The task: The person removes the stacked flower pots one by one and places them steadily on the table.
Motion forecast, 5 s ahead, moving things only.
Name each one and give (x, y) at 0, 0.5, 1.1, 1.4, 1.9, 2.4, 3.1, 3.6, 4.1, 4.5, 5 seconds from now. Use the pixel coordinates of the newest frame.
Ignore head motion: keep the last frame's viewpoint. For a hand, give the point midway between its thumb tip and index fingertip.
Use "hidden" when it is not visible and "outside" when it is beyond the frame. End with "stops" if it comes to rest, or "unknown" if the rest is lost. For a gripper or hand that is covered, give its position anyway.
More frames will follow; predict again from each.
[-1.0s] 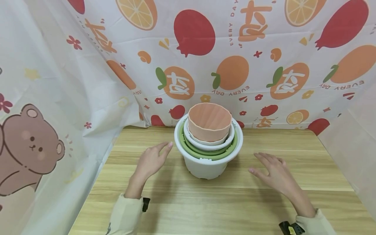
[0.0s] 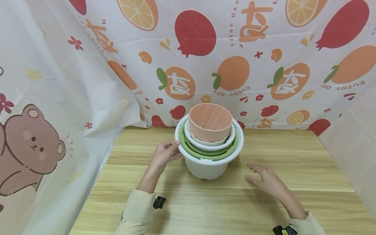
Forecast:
right hand: (237, 172) (238, 172) (238, 164) (237, 159) (236, 148) (238, 136) (235, 127) (229, 121) (226, 118) (222, 119) (219, 118)

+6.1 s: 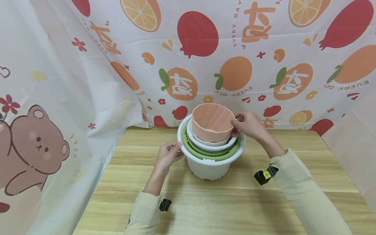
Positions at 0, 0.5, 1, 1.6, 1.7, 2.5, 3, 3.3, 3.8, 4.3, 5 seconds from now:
pink fluted flower pot: (213, 123) (213, 123) (213, 122) (214, 121) (214, 121) (216, 119) (217, 117) (220, 114) (224, 109) (235, 108) (257, 109)
right hand: (221, 121) (222, 120) (223, 120) (223, 119) (224, 119) (226, 114) (229, 111) (232, 108) (238, 101) (249, 99) (272, 101)

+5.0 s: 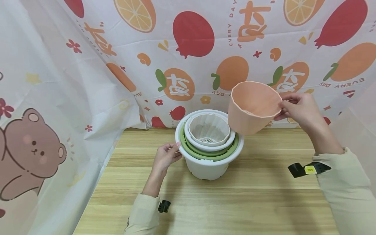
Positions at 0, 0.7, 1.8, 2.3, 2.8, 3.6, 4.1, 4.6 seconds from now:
pink fluted flower pot: (254, 108) (267, 113) (262, 139) (258, 144) (256, 146) (254, 145) (254, 145) (252, 142)
right hand: (269, 100) (282, 107) (271, 136) (266, 143) (263, 145) (261, 146) (261, 145) (259, 142)

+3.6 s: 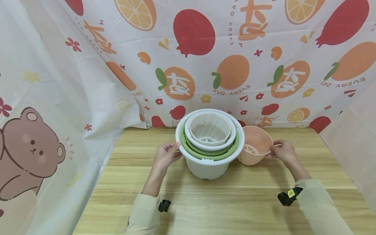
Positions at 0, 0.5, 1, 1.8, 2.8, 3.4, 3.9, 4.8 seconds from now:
pink fluted flower pot: (255, 145) (254, 143) (253, 140) (249, 136) (246, 131) (248, 135) stops
right hand: (262, 146) (261, 144) (260, 142) (256, 138) (252, 136) (252, 137) (250, 135) (244, 125)

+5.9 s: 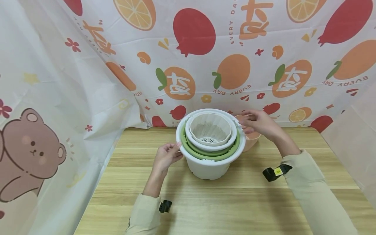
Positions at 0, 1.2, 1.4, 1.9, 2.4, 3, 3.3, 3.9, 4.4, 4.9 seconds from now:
right hand: (231, 119) (220, 120) (220, 121) (219, 122) (218, 124) (216, 124) (217, 125) (219, 126) stops

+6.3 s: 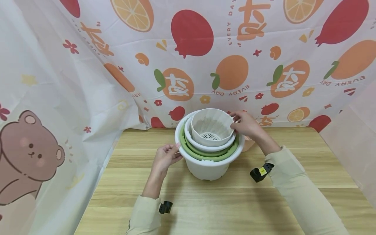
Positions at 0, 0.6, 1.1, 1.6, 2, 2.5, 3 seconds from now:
cream fluted flower pot: (213, 128) (213, 127) (214, 126) (216, 123) (217, 122) (219, 120) (222, 116)
right hand: (220, 122) (221, 120) (222, 118) (224, 116) (226, 114) (230, 111) (235, 108)

